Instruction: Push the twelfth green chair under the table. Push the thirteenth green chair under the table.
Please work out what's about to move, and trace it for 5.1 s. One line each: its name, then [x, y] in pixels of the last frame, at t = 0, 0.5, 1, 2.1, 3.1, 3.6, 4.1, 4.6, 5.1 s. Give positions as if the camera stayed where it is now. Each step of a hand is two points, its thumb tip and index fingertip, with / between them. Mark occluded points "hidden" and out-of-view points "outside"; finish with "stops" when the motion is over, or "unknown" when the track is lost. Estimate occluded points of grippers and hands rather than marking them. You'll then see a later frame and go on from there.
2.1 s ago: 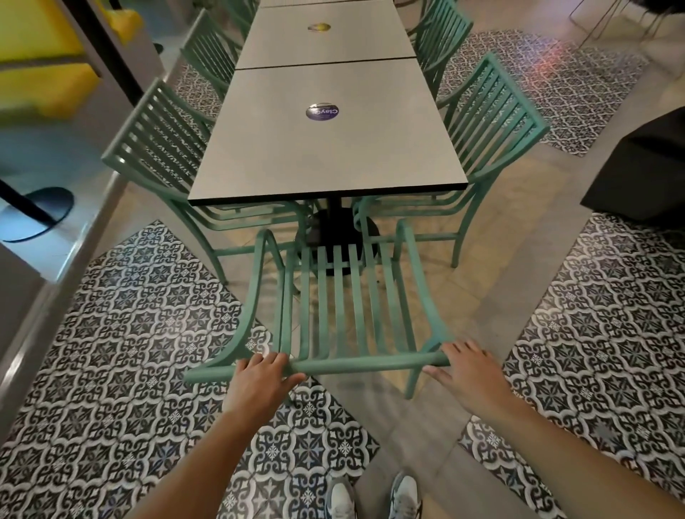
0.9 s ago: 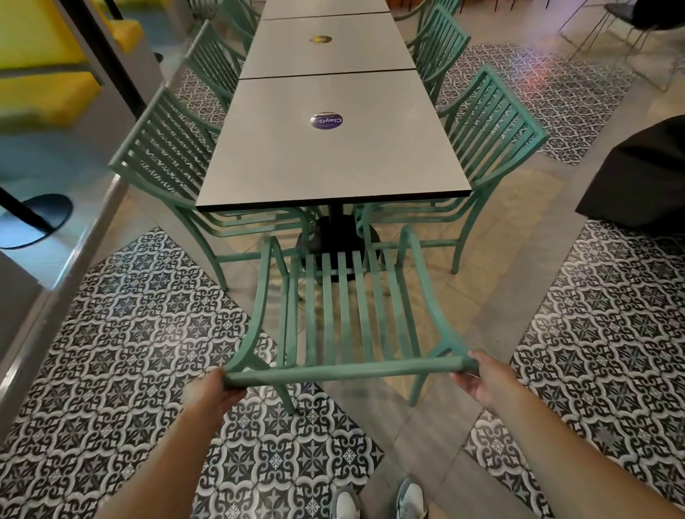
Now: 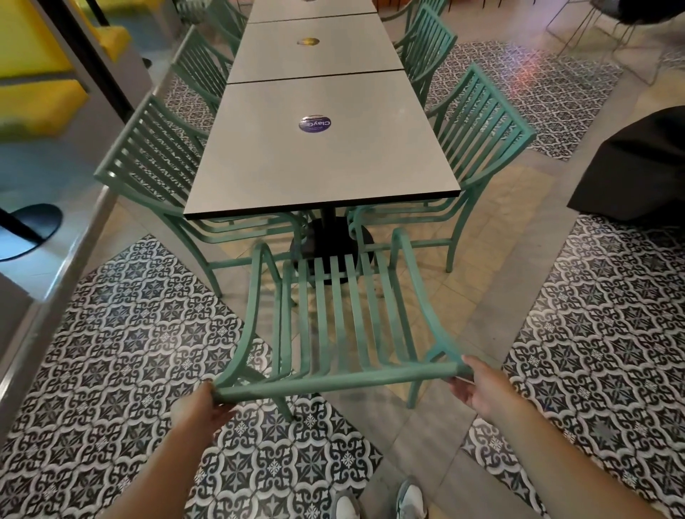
left hand: [213, 389]/[219, 398] [368, 303]/[357, 284] [529, 250]/[513, 240] [552, 102]/[534, 100] [512, 105]/[506, 113] [503, 91]/[498, 99] [498, 22]/[489, 25] outside outside
right hand: [461, 358]/[459, 363] [501, 311]/[514, 299] [649, 260]/[649, 244] [630, 65]/[616, 56] [494, 83]/[482, 87] [496, 67]/[482, 70] [509, 23]/[500, 21] outside outside

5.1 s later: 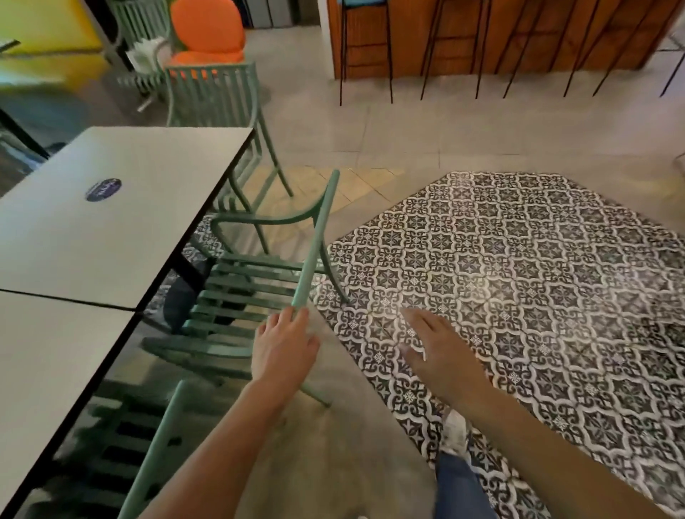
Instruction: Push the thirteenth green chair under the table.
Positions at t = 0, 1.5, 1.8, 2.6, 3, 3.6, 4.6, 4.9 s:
green slatted armchair: [262, 289] [264, 289] [268, 283] [268, 265] [270, 267] [267, 262] [264, 254] [263, 253]
left hand: [312, 332]/[305, 309] [313, 270]/[305, 286] [319, 251]/[313, 274] [296, 237]/[289, 253] [285, 282]/[287, 292] [277, 269]/[279, 282] [249, 248]/[254, 257] [242, 249]/[247, 260]
right hand: [399, 338]/[402, 300] [327, 211]/[320, 216] [331, 204]/[326, 207] [325, 171]/[320, 169] [323, 169]/[328, 174] [318, 165]/[322, 164] [297, 145]/[301, 153] [291, 146]/[295, 153]

